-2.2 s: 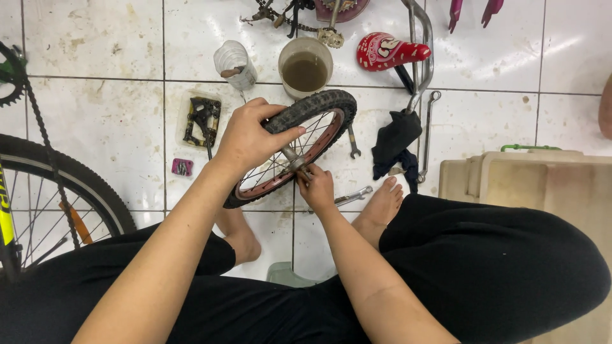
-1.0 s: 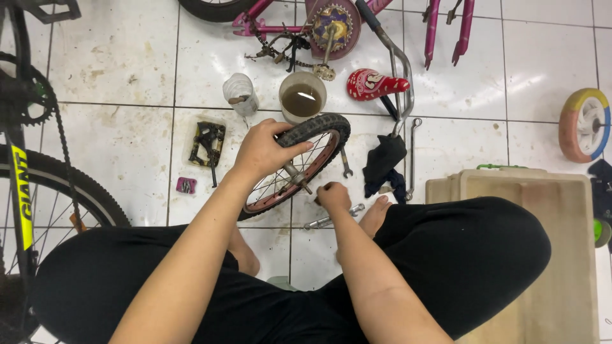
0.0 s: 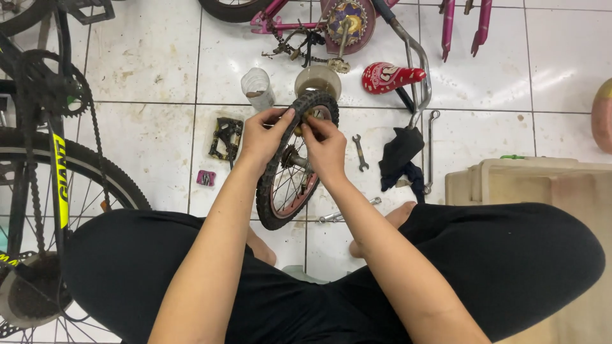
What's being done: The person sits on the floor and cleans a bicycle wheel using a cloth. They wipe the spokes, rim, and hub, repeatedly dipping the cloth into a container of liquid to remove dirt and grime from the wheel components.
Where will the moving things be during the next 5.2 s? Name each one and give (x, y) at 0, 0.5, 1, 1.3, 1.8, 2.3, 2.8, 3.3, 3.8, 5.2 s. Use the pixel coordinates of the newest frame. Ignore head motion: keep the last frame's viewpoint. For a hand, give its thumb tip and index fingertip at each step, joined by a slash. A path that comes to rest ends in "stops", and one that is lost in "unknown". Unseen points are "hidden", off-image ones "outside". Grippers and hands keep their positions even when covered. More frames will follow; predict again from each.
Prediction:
small bicycle wheel with pink rim: (297, 161) (302, 155) (309, 155) (310, 154) (310, 138) (308, 138) (308, 141) (307, 137) (310, 141) (308, 144)
small dirty yellow-brown sponge cloth: (302, 127) (279, 183) (279, 217) (284, 212) (323, 178) (295, 192) (298, 195) (283, 200) (272, 202) (339, 174)
left hand: (293, 112)/(288, 112) (297, 105)/(291, 107) (307, 108)/(305, 110) (325, 112)/(317, 110) (326, 120)/(314, 107) (318, 113)/(305, 106) (315, 114)/(304, 105) (318, 115)/(308, 108) stops
right hand: (304, 126)/(308, 118) (279, 183)/(278, 172) (282, 222)/(278, 217) (286, 214)/(281, 211) (322, 180)/(324, 176) (290, 193)/(292, 193) (297, 192)/(296, 191) (283, 198)/(279, 191) (272, 197)/(273, 196) (337, 172)/(338, 173)

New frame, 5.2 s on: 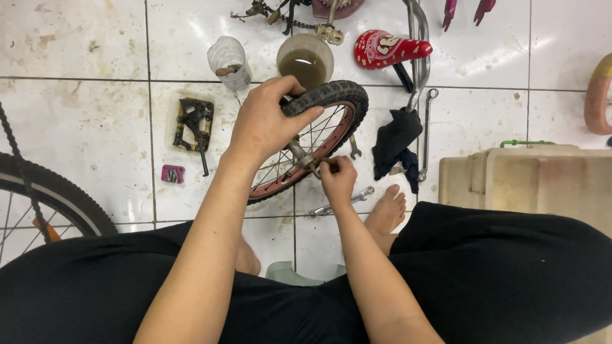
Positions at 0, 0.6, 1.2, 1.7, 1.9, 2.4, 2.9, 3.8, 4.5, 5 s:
small dirty yellow-brown sponge cloth: (327, 167) (322, 165) (347, 155) (312, 110) (287, 136) (271, 155) (279, 195) (331, 95) (329, 138) (301, 174)
left hand: (317, 113)/(304, 99) (319, 118)/(305, 103) (304, 98)/(286, 98) (285, 84)/(284, 97) (287, 85)/(286, 98) (287, 86)/(283, 95) (285, 81)/(279, 90) (291, 85)/(282, 92) (301, 97)/(283, 92) (303, 96)/(286, 92)
right hand: (325, 166)/(326, 166) (318, 164)/(318, 161) (354, 153)/(354, 150) (311, 112)/(315, 102) (288, 135)/(289, 122) (272, 162)/(270, 151) (281, 196)/(278, 198) (331, 101)/(329, 93) (326, 145)/(325, 136) (297, 180)/(295, 176)

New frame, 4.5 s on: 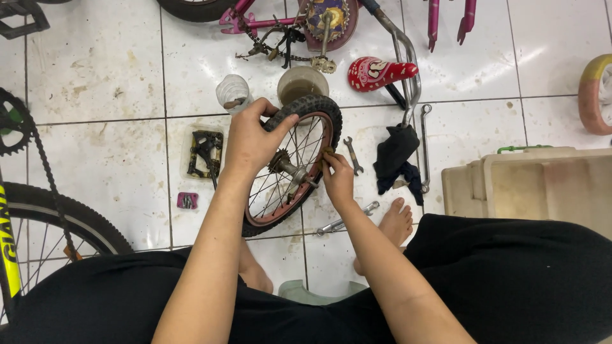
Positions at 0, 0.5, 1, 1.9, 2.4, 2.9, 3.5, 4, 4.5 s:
small dirty yellow-brown sponge cloth: (327, 155) (303, 191) (269, 218) (274, 166) (352, 109) (346, 113) (338, 106) (305, 130) (267, 192)
left hand: (293, 119)/(278, 117) (295, 118)/(280, 116) (299, 122)/(284, 117) (289, 112)/(290, 122) (286, 111)/(287, 123) (308, 128)/(293, 123) (303, 122)/(292, 118) (297, 121)/(288, 120) (292, 118)/(283, 117)
right hand: (325, 162)/(323, 154) (300, 196)/(298, 193) (267, 222)/(269, 217) (272, 164)/(272, 164) (355, 109)/(356, 113) (347, 115)/(354, 107) (325, 115)/(338, 111) (295, 142)/(303, 134) (263, 197)/(262, 193)

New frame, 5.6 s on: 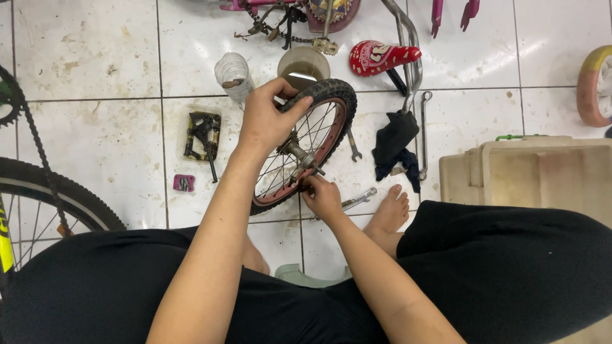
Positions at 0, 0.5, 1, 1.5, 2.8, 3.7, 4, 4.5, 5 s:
small bicycle wheel with pink rim: (299, 151) (301, 144) (300, 147) (302, 148) (300, 146) (296, 143) (295, 142) (297, 144) (291, 140)
small dirty yellow-brown sponge cloth: (306, 185) (306, 177) (331, 164) (307, 181) (311, 179) (334, 162) (321, 164) (335, 156) (315, 146)
left hand: (307, 103)/(298, 98) (318, 109)/(302, 97) (309, 113)/(293, 99) (312, 122)/(301, 101) (308, 118)/(301, 98) (300, 113)/(291, 98) (301, 113)/(292, 101) (305, 115)/(295, 97) (314, 118)/(307, 101)
right hand: (304, 192)/(305, 187) (299, 187)/(302, 183) (326, 170)/(330, 164) (300, 185)/(301, 177) (307, 183)/(304, 179) (332, 167)/(333, 162) (323, 170)/(317, 157) (334, 160)/(331, 157) (320, 155)/(318, 147)

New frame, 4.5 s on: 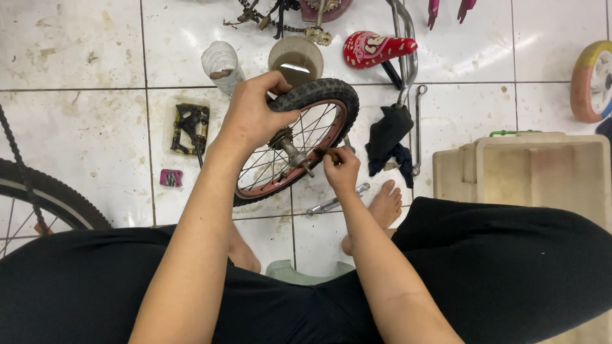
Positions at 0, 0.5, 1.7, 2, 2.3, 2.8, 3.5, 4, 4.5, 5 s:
small dirty yellow-brown sponge cloth: (330, 154) (309, 143) (334, 147) (344, 116) (328, 104) (294, 117) (244, 191) (249, 196) (283, 186) (318, 158)
left hand: (300, 114)/(290, 94) (310, 118)/(303, 99) (304, 98)/(295, 93) (299, 96)/(289, 92) (293, 84)/(288, 94) (288, 93)/(288, 89) (289, 97)/(288, 91) (304, 109)/(305, 102) (303, 109)/(306, 102) (303, 108)/(292, 89)
right hand: (329, 158)/(326, 154) (315, 152)/(313, 145) (331, 151)/(331, 150) (348, 116)/(344, 118) (330, 104)/(330, 103) (293, 117)/(293, 116) (235, 198)/(240, 196) (248, 199)/(246, 198) (278, 187)/(276, 184) (321, 155)/(323, 156)

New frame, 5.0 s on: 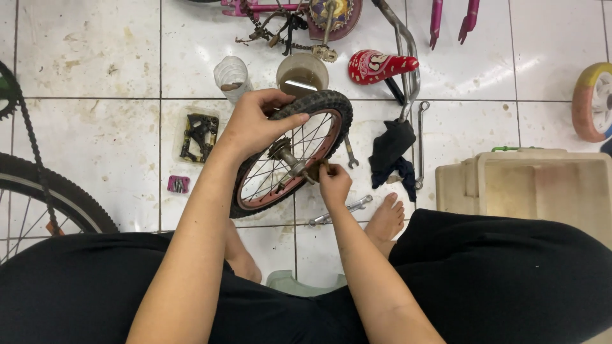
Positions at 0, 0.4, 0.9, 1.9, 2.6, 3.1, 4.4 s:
small dirty yellow-brown sponge cloth: (321, 169) (334, 133) (334, 119) (274, 150) (246, 208) (265, 211) (269, 205)
left hand: (304, 120)/(294, 103) (294, 108)/(289, 102) (298, 112)/(293, 102) (288, 103)/(281, 97) (285, 103)/(278, 99) (286, 104)/(280, 99) (296, 108)/(285, 100)
right hand: (324, 167)/(326, 168) (337, 127)/(339, 129) (332, 121)/(337, 117) (270, 150)/(269, 150) (243, 210)/(243, 212) (265, 216)/(265, 216) (265, 210)/(266, 205)

